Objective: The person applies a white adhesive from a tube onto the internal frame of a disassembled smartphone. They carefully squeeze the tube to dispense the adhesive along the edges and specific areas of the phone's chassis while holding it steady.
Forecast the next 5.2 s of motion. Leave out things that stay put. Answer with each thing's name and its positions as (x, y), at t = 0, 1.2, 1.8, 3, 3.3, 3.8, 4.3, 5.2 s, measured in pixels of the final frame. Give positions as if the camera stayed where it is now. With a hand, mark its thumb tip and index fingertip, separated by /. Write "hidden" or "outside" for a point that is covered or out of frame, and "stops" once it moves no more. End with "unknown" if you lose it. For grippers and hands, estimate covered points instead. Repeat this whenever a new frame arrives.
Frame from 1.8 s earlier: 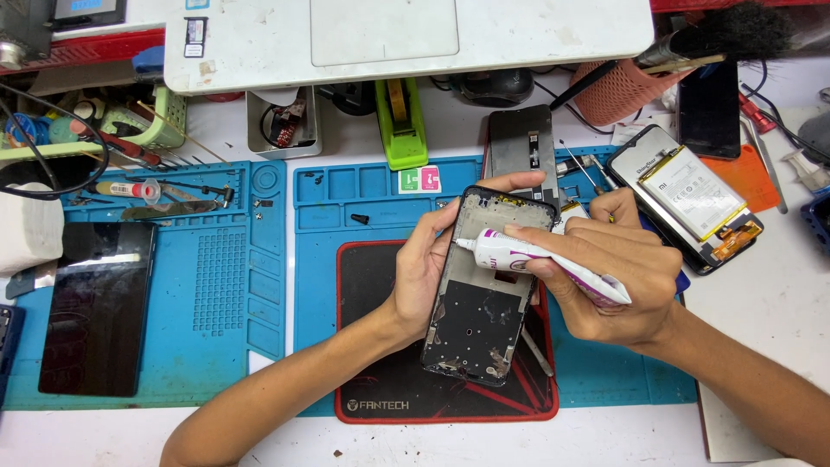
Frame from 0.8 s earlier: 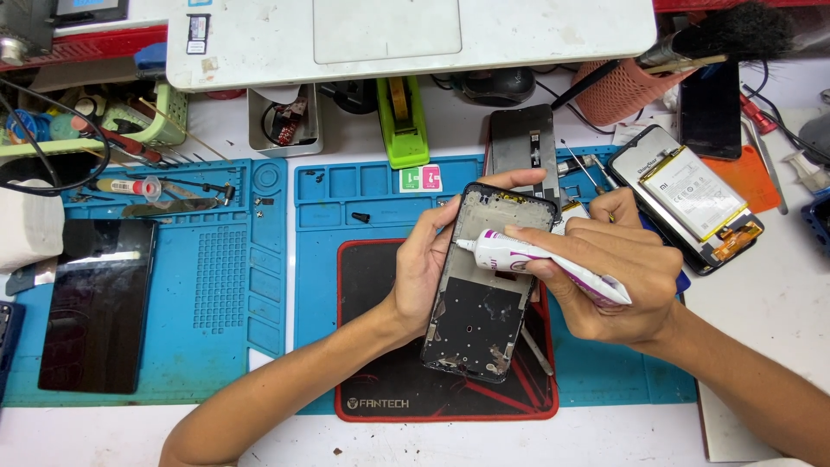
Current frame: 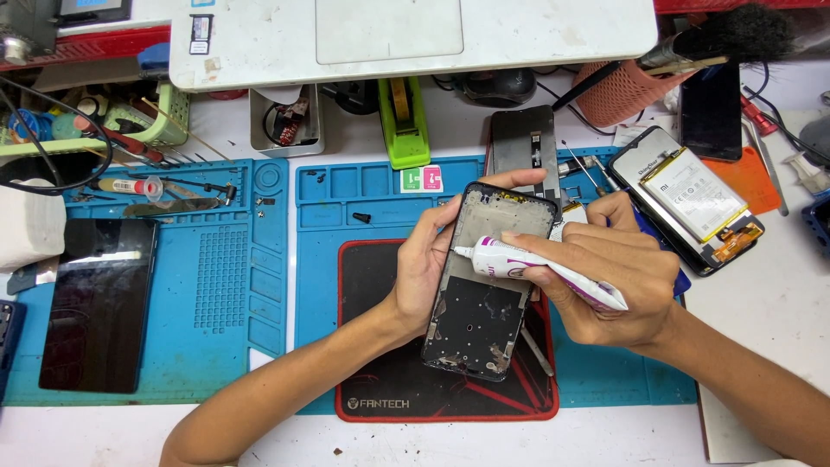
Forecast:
white and purple glue tube: (542, 269) (537, 267) (533, 274) (530, 276) (529, 279) (526, 280) (523, 287) (524, 288)
left hand: (461, 193)/(537, 177) (458, 187)/(535, 174) (457, 194)/(513, 198) (451, 195)/(501, 200) (450, 194)/(501, 201) (448, 195)/(494, 201) (453, 184)/(531, 168) (449, 192)/(500, 197)
right hand: (529, 265)/(513, 235) (528, 257)/(508, 232) (519, 270)/(505, 241) (522, 271)/(504, 243) (516, 276)/(502, 247) (515, 276)/(502, 247) (506, 286)/(494, 253) (509, 286)/(497, 252)

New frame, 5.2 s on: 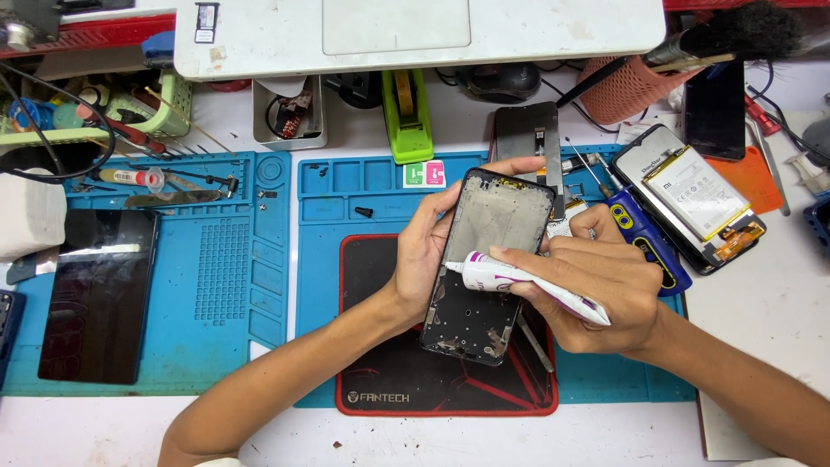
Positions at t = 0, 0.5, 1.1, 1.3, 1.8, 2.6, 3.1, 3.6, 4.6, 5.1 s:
smartphone chassis frame: (488, 267) (487, 267) (487, 266) (486, 264) (485, 264) (487, 263) (486, 262) (488, 262) (423, 190) (460, 242)
white and purple glue tube: (529, 283) (529, 283) (525, 289) (523, 293) (518, 300) (518, 301) (516, 301) (521, 296) (523, 249) (474, 273)
left hand: (454, 187)/(505, 193) (457, 184)/(515, 182) (461, 175)/(538, 166) (457, 187)/(509, 194) (462, 177)/(538, 162) (458, 182)/(511, 192) (460, 179)/(527, 167) (462, 183)/(524, 181) (382, 92)/(469, 64) (488, 162)/(526, 138)
right hand: (514, 280)/(503, 247) (509, 286)/(497, 254) (509, 288)/(495, 258) (509, 291)/(494, 261) (504, 297)/(487, 270) (503, 297)/(486, 270) (500, 297)/(486, 270) (505, 291)/(490, 264) (521, 260)/(505, 261) (522, 239)/(508, 153)

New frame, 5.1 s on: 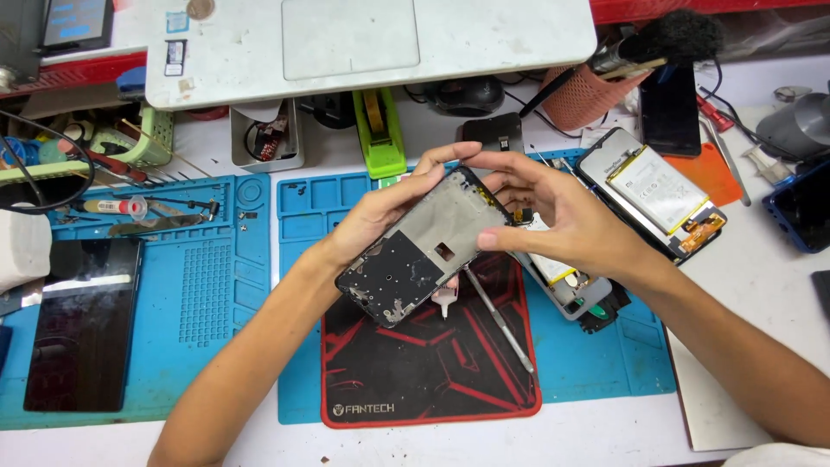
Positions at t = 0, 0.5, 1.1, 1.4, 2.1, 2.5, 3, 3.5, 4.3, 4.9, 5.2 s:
smartphone chassis frame: (423, 246) (462, 160) (460, 204) (470, 209) (400, 166) (439, 199) (427, 201) (385, 213) (384, 160) (393, 157) (437, 200)
phone display panel with flex cable: (494, 145) (494, 145) (494, 145) (494, 145) (494, 145) (494, 145) (505, 166) (516, 202) (446, 200) (445, 192) (444, 191)
left hand: (440, 169)/(478, 145) (331, 112)/(462, 138) (464, 264)/(484, 158) (465, 253)/(490, 172) (387, 209)/(432, 131) (429, 261)/(469, 169) (425, 255)/(460, 159) (366, 258)/(426, 169) (393, 223)/(417, 131) (427, 244)/(440, 162) (448, 258)/(460, 157)
right hand: (480, 239)/(464, 160) (505, 192)/(495, 154) (525, 239)/(508, 208) (652, 200)/(677, 148) (637, 227)/(668, 148) (547, 192)/(548, 169) (534, 180)/(531, 154) (525, 173)/(505, 185) (471, 272)/(477, 185) (459, 266)/(470, 181) (458, 263)/(459, 193)

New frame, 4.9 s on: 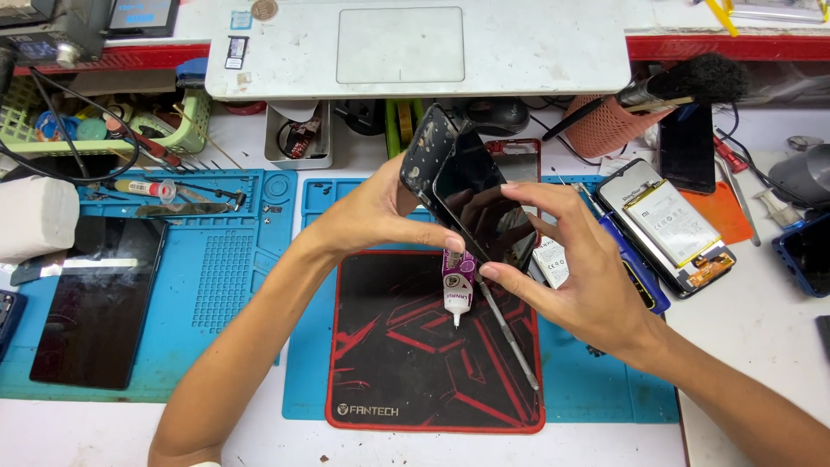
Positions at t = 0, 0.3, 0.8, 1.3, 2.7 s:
smartphone chassis frame: (438, 162) (474, 208) (471, 207) (478, 206) (510, 183)
left hand: (463, 248)/(481, 172) (480, 263)/(498, 170) (477, 258)/(498, 170) (483, 225)/(488, 161) (480, 177)/(479, 164)
right hand: (489, 272)/(508, 192) (488, 270)/(497, 203) (486, 267)/(489, 201) (511, 236)/(521, 183) (536, 214)/(530, 208)

